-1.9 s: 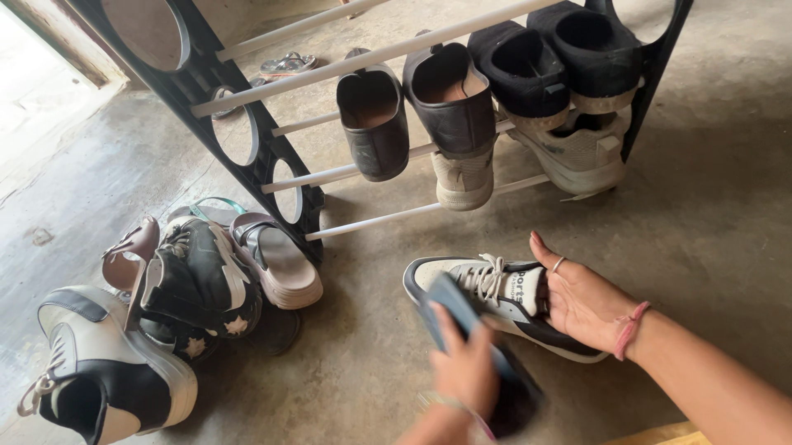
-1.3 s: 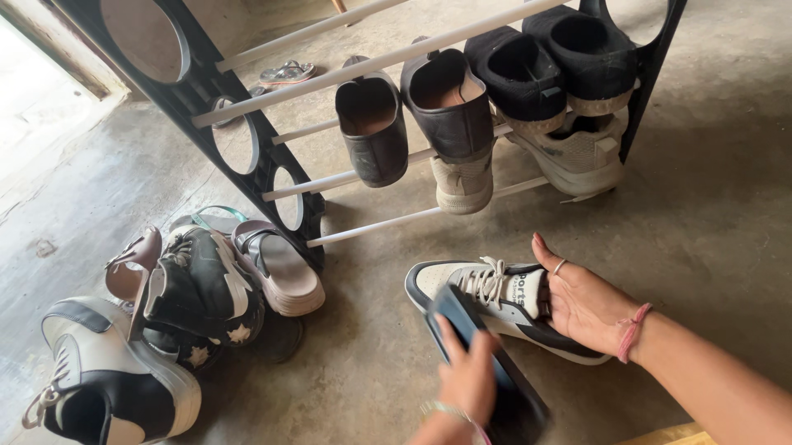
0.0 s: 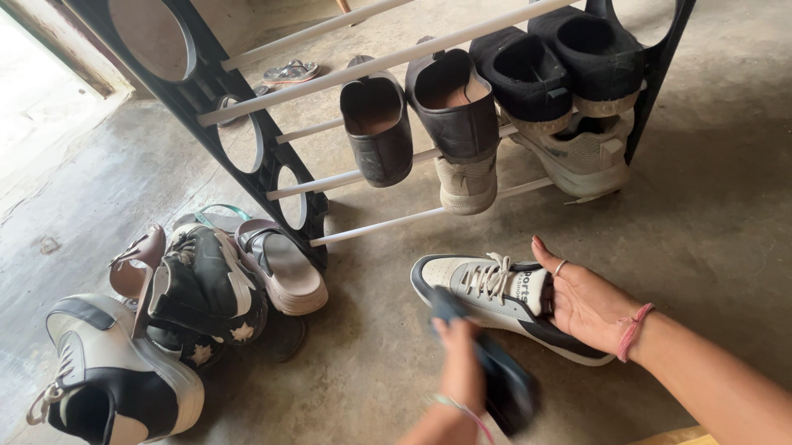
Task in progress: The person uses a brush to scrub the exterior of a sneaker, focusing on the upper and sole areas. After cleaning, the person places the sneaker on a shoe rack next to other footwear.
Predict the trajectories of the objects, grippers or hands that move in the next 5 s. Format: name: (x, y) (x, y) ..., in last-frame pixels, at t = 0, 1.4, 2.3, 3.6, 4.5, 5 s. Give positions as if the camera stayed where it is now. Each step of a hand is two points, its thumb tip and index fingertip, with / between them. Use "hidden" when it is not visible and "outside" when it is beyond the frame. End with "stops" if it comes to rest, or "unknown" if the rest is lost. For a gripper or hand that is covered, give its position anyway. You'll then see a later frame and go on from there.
dark blue shoe brush: (483, 361) (447, 308) (403, 321) (473, 320) (420, 310) (466, 326)
white and black sneaker with green stripe: (512, 302) (511, 270) (505, 265) (502, 266) (505, 279) (508, 287)
left hand: (457, 313)/(463, 313) (469, 301)/(434, 254) (415, 282)/(387, 265) (495, 326)/(461, 253) (442, 304)/(409, 253) (491, 346)/(455, 282)
right hand: (538, 239)/(503, 264) (516, 339)/(517, 320) (512, 331)/(510, 321) (520, 335)/(514, 323) (505, 321)/(494, 316) (570, 219)/(513, 276)

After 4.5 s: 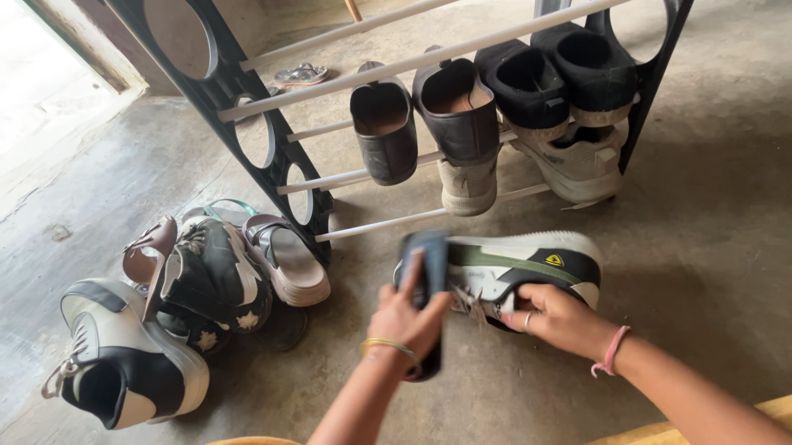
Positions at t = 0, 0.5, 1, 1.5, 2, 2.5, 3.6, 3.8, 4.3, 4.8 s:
dark blue shoe brush: (422, 305) (466, 322) (481, 334) (474, 325) (463, 324) (463, 317) (431, 319) (432, 324) (423, 320) (418, 320)
white and black sneaker with green stripe: (505, 278) (507, 285) (506, 293) (515, 286) (511, 284) (512, 281) (502, 287) (500, 292) stops
left hand: (444, 300)/(412, 251) (489, 341)/(456, 280) (509, 354)/(482, 284) (501, 335)/(472, 273) (495, 326)/(462, 262) (493, 322)/(461, 261) (455, 316)/(421, 268) (459, 312)/(434, 281) (447, 307)/(423, 273) (446, 308)/(412, 267)
right hand: (504, 319)/(493, 314) (567, 222)/(513, 275) (559, 218)/(506, 283) (606, 215)/(529, 271) (615, 202)/(542, 268) (604, 201)/(529, 268) (580, 214)/(512, 274) (573, 221)/(511, 279) (566, 223)/(506, 281) (562, 222)/(506, 284)

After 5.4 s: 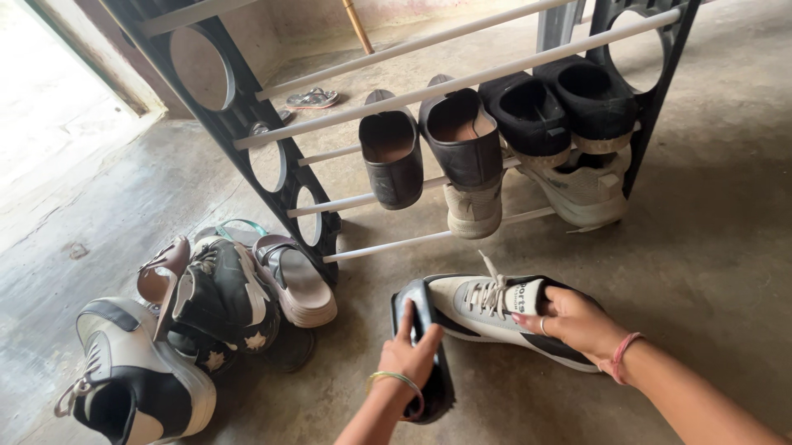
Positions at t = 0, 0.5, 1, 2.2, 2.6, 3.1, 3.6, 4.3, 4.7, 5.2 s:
dark blue shoe brush: (422, 350) (431, 351) (443, 339) (503, 367) (473, 349) (478, 352) (490, 364) (475, 351) (506, 374) (430, 356)
white and black sneaker with green stripe: (507, 314) (517, 312) (537, 322) (529, 324) (532, 325) (531, 324) (535, 328) (529, 329) (526, 330) (522, 339)
left hand: (439, 329)/(405, 299) (451, 335)/(415, 296) (468, 330)/(428, 280) (524, 402)/(509, 319) (506, 368)/(484, 293) (511, 370)/(487, 294) (525, 385)/(502, 303) (504, 366)/(482, 297) (529, 408)/(513, 326) (436, 326)/(408, 310)
right hand: (519, 317)/(514, 300) (538, 350)/(544, 329) (548, 278)/(556, 284) (553, 271)/(560, 285) (555, 271)/(571, 303) (558, 271)/(567, 295) (560, 274)/(580, 305) (548, 289)/(563, 308) (542, 294)/(553, 296) (541, 343)/(581, 359)

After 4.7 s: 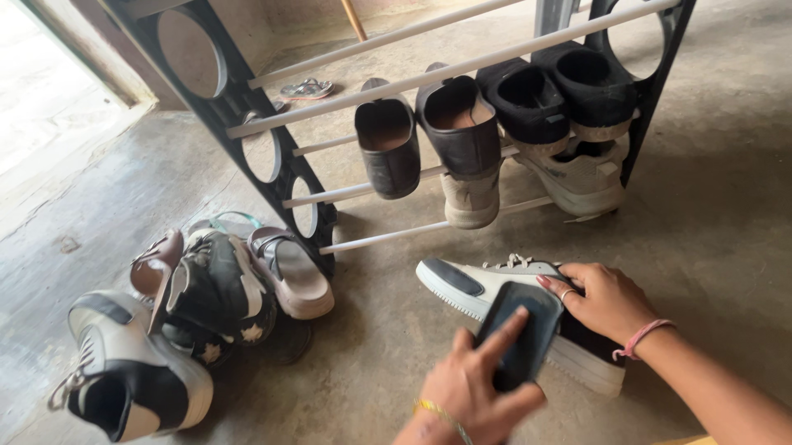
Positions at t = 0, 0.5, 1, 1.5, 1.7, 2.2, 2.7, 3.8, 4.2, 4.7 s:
dark blue shoe brush: (506, 358) (430, 342) (440, 352) (432, 334) (448, 331) (421, 324) (411, 334) (457, 337) (430, 330) (425, 322)
white and black sneaker with green stripe: (526, 315) (522, 323) (533, 338) (550, 289) (551, 274) (540, 269) (532, 272) (542, 270) stops
left hand: (528, 391)/(513, 311) (436, 312)/(408, 296) (457, 335)/(424, 301) (434, 307)/(412, 302) (457, 305)/(438, 278) (440, 297)/(423, 272) (427, 296)/(410, 277) (473, 318)/(453, 279) (446, 296)/(423, 280) (443, 291)/(422, 273)
right hand: (542, 279)/(553, 281) (541, 327)/(581, 343) (541, 297)/(534, 317) (543, 308)/(540, 299) (536, 321)/(548, 316) (526, 318)/(534, 311) (520, 327)/(534, 333) (546, 322)/(534, 315) (534, 321)/(547, 326) (534, 325)/(546, 328)

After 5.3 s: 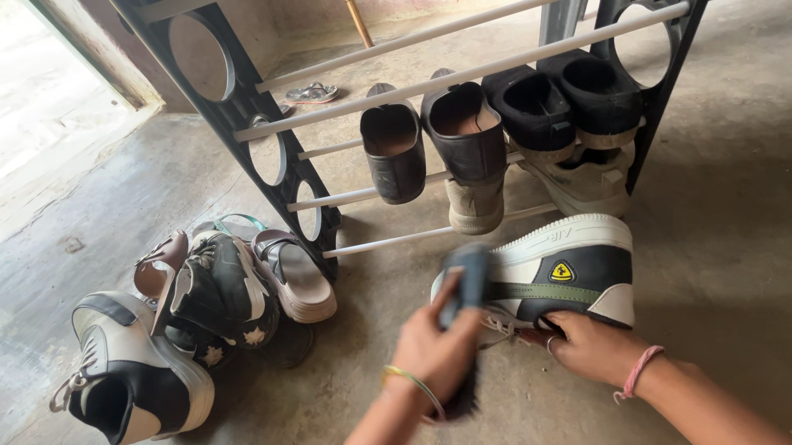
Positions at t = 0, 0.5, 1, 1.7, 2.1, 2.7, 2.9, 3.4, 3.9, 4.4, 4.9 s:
dark blue shoe brush: (460, 331) (448, 325) (451, 299) (521, 288) (512, 288) (529, 291) (452, 289) (452, 289) (443, 293) (450, 292) (443, 293)
left hand: (475, 313)/(456, 274) (462, 309)/(444, 270) (464, 325)/(451, 254) (498, 336)/(529, 277) (498, 339)/(515, 273) (506, 340)/(532, 281) (457, 325)/(452, 266) (453, 329)/(450, 269) (445, 329)/(442, 274) (445, 327)/(450, 268) (448, 328)/(444, 270)
right hand: (542, 335)/(528, 327) (545, 339)/(526, 320) (524, 335)/(527, 329) (537, 334)/(527, 332) (546, 335)/(538, 331) (548, 341)/(519, 323) (541, 338)/(537, 336) (541, 342)/(538, 338) (539, 339)/(540, 338) (540, 337)/(540, 334) (533, 336)/(538, 334)

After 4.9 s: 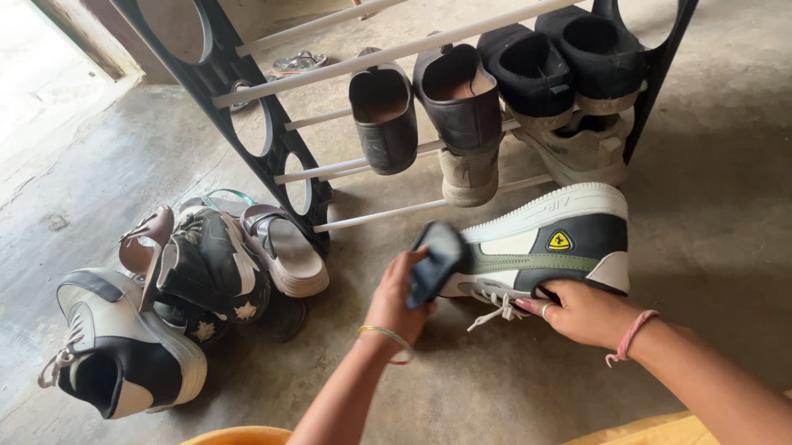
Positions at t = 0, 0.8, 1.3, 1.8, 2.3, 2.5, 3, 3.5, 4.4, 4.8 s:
dark blue shoe brush: (432, 265) (521, 251) (534, 245) (522, 267) (484, 264) (435, 242) (403, 224) (398, 229) (430, 238) (472, 254)
white and black sneaker with green stripe: (535, 250) (529, 244) (524, 241) (522, 242) (504, 256) (510, 250) (518, 242) (517, 237) (495, 242) (488, 242)
left hand: (437, 300)/(432, 241) (495, 303)/(526, 239) (503, 298)/(540, 234) (496, 317)/(517, 255) (476, 313)/(477, 246) (435, 282)/(440, 221) (406, 257)/(410, 205) (406, 260)/(403, 202) (434, 273)/(439, 216) (472, 301)/(478, 236)
right hand: (523, 305)/(529, 304) (537, 311)/(515, 302) (530, 310)/(513, 303) (537, 311)/(522, 296) (525, 289)/(513, 269) (528, 268)/(517, 256) (538, 264)/(524, 248) (527, 269)/(515, 251) (620, 189)/(517, 228) (615, 184)/(522, 232)

